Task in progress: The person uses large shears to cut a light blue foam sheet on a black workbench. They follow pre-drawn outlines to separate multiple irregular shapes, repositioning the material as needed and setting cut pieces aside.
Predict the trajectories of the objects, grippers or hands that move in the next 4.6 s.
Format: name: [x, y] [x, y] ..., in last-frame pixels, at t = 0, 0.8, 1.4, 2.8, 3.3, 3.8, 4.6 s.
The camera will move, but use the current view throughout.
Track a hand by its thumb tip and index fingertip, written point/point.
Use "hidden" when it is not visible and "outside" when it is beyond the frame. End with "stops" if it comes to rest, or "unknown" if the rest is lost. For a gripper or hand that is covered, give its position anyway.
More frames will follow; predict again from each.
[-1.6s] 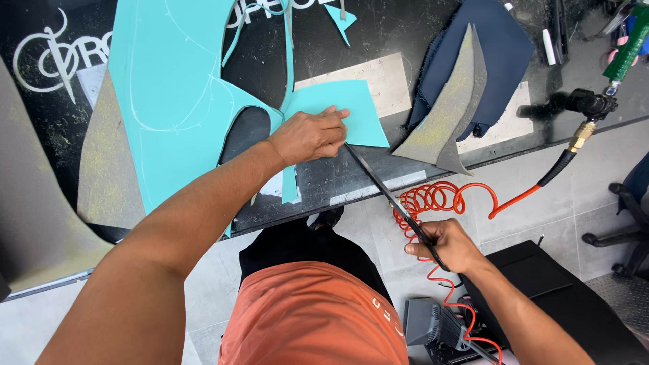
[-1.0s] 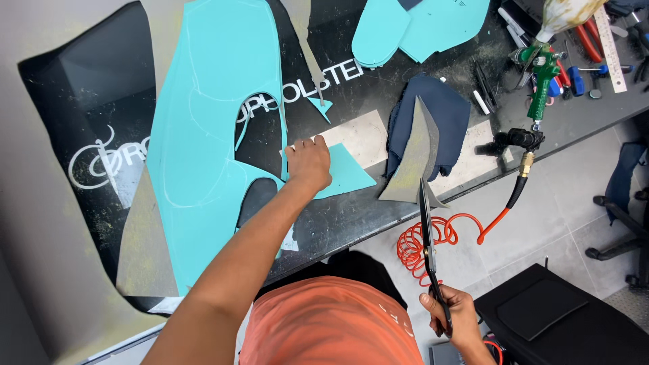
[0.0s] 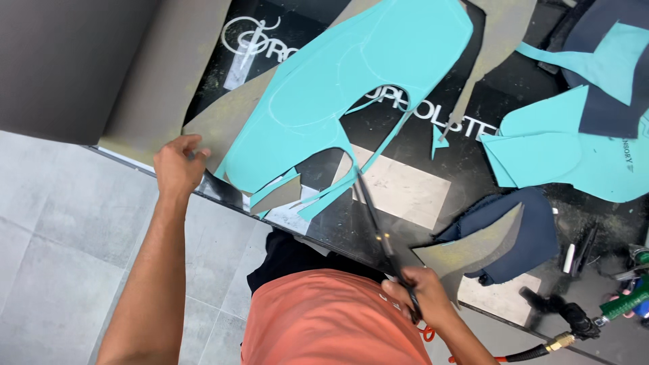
large black shears: [383, 239] [347, 276] [311, 244] [280, 195] [282, 186] [287, 188] [281, 184]
large light blue foam sheet with outlines: [340, 86] [340, 86] [340, 86] [348, 70] stops
blue and gray foam scrap strip: [277, 193] [307, 215] [493, 159] stops
left hand: [207, 151]/[200, 139] [289, 220]/[294, 201] [249, 100]/[246, 72] [310, 140]/[330, 121] stops
right hand: [383, 283]/[400, 295] [313, 304]/[307, 329] [290, 276]/[306, 303] [257, 217]/[240, 228] [254, 199]/[239, 216] [256, 205]/[242, 211] [248, 183]/[235, 205]

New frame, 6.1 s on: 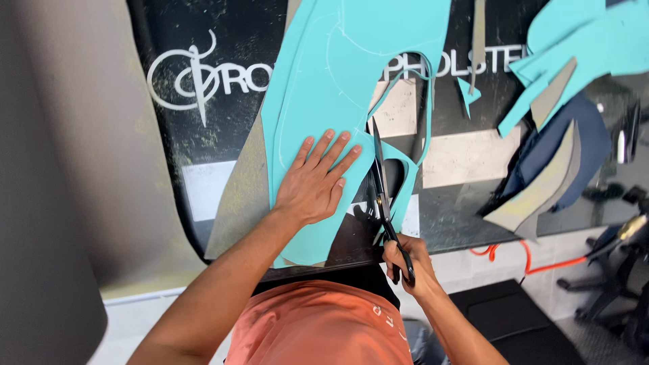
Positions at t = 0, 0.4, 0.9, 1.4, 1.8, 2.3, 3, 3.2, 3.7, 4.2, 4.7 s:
large black shears: [382, 203] [405, 194] [401, 175] [407, 162] [406, 157] [433, 182] [432, 241] [432, 198] [377, 176] [376, 180] [375, 193]
large light blue foam sheet with outlines: [340, 71] [334, 82] [328, 83] [331, 83] [332, 84] [329, 85] [343, 107] [343, 114] [335, 120] stops
left hand: [342, 178]/[361, 148] [343, 179]/[362, 149] [345, 179]/[364, 150] [344, 179]/[364, 150] [344, 179]/[366, 150] [347, 178]/[363, 147] [312, 227]/[317, 194] [315, 228]/[320, 192] stops
right hand: [386, 237]/[387, 266] [427, 235]/[438, 248] [425, 210]/[433, 222] [438, 201]/[456, 208] [431, 184]/[452, 195] [479, 215]/[472, 225] [481, 266]/[487, 262] [482, 207]/[492, 204] [424, 163]/[423, 146] [426, 169]/[421, 136] [423, 187]/[420, 154]

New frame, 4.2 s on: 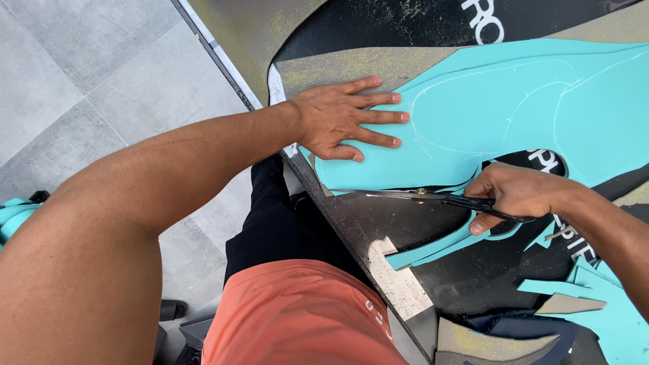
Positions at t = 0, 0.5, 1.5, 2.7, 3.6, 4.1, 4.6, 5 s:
large black shears: [422, 196] [407, 202] [384, 215] [333, 244] [300, 235] [280, 218] [267, 188] [266, 176]
large light blue foam sheet with outlines: [512, 112] [512, 112] [505, 115] [513, 107] [489, 115] [500, 108] [488, 109] [488, 110]
left hand: [364, 160]/[402, 145] [363, 161]/[401, 145] [364, 159]/[404, 144] [360, 155]/[399, 140] [360, 127]/[428, 154] [358, 123]/[420, 156] [355, 126]/[416, 158] [374, 106]/[413, 155]
right hand: [468, 235]/[499, 211] [446, 242]/[478, 220] [412, 260]/[428, 256] [330, 295]/[340, 311] [274, 283]/[286, 301] [239, 259]/[244, 277] [209, 212]/[204, 234] [215, 186]/[207, 208]

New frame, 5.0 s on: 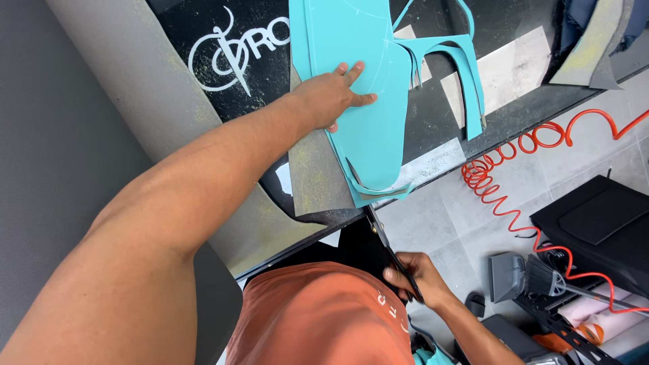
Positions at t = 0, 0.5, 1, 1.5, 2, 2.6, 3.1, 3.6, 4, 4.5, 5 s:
large black shears: [377, 227] [371, 223] [364, 221] [363, 226] [364, 225] [434, 252] [491, 70] outside outside outside outside
large light blue foam sheet with outlines: [347, 25] [349, 31] [355, 25] [350, 17] [350, 17] outside outside [341, 2] outside [331, 2] [331, 2]
left hand: [329, 128]/[376, 95] [329, 115]/[377, 92] [324, 101]/[372, 78] [323, 101]/[371, 79] [322, 101]/[371, 78] [319, 94]/[369, 74] [359, 99]/[360, 59] [398, 80]/[354, 78] [397, 71]/[347, 73] stops
right hand: [382, 270]/[397, 277] [369, 263]/[384, 271] [360, 235]/[370, 253] [348, 242]/[367, 251] [353, 239]/[364, 243] [446, 302]/[476, 305] [539, 101]/[559, 108] outside outside outside outside

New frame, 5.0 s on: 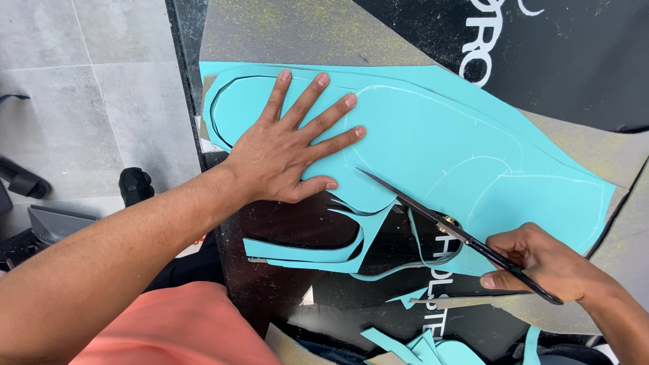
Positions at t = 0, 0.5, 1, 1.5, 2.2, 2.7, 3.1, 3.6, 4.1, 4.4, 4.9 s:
large black shears: [448, 225] [449, 202] [447, 201] [452, 209] [415, 220] [388, 243] [365, 238] [336, 236] [324, 229] [309, 222] [300, 227]
left hand: [340, 190]/[367, 128] [342, 189]/[368, 128] [342, 187]/[368, 128] [343, 186]/[370, 127] [340, 187]/[359, 108] [327, 152]/[353, 104] [323, 149]/[344, 98] [317, 144]/[333, 89] [315, 143]/[332, 86] [315, 143]/[339, 94] [316, 145]/[343, 100]
right hand: [477, 279]/[519, 271] [516, 241]/[518, 235] [516, 234]/[519, 229] [506, 256]/[536, 241] [448, 272]/[460, 277] [389, 303]/[405, 308] [356, 285]/[370, 295] [306, 285]/[322, 301] [295, 267]/[306, 282] [278, 246]/[289, 261] [275, 244]/[283, 259]

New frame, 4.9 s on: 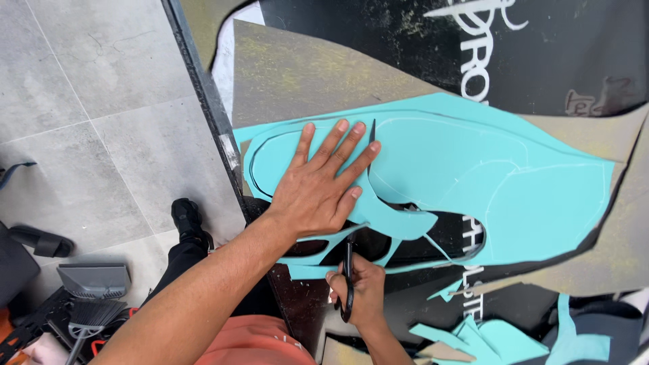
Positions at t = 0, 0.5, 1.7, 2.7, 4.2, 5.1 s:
large black shears: [349, 253] [348, 250] [341, 325] [302, 329] [303, 350] [281, 342]
curved light blue foam cutout: hidden hidden [341, 177] [329, 181] [323, 218] [322, 198]
left hand: [362, 189]/[377, 145] [361, 185]/[379, 141] [327, 164]/[361, 124] [324, 172]/[356, 149] [326, 205]/[354, 214] [319, 281]/[347, 276]
right hand: [330, 273]/[341, 285] [332, 269]/[335, 278] outside [261, 364]/outside outside outside

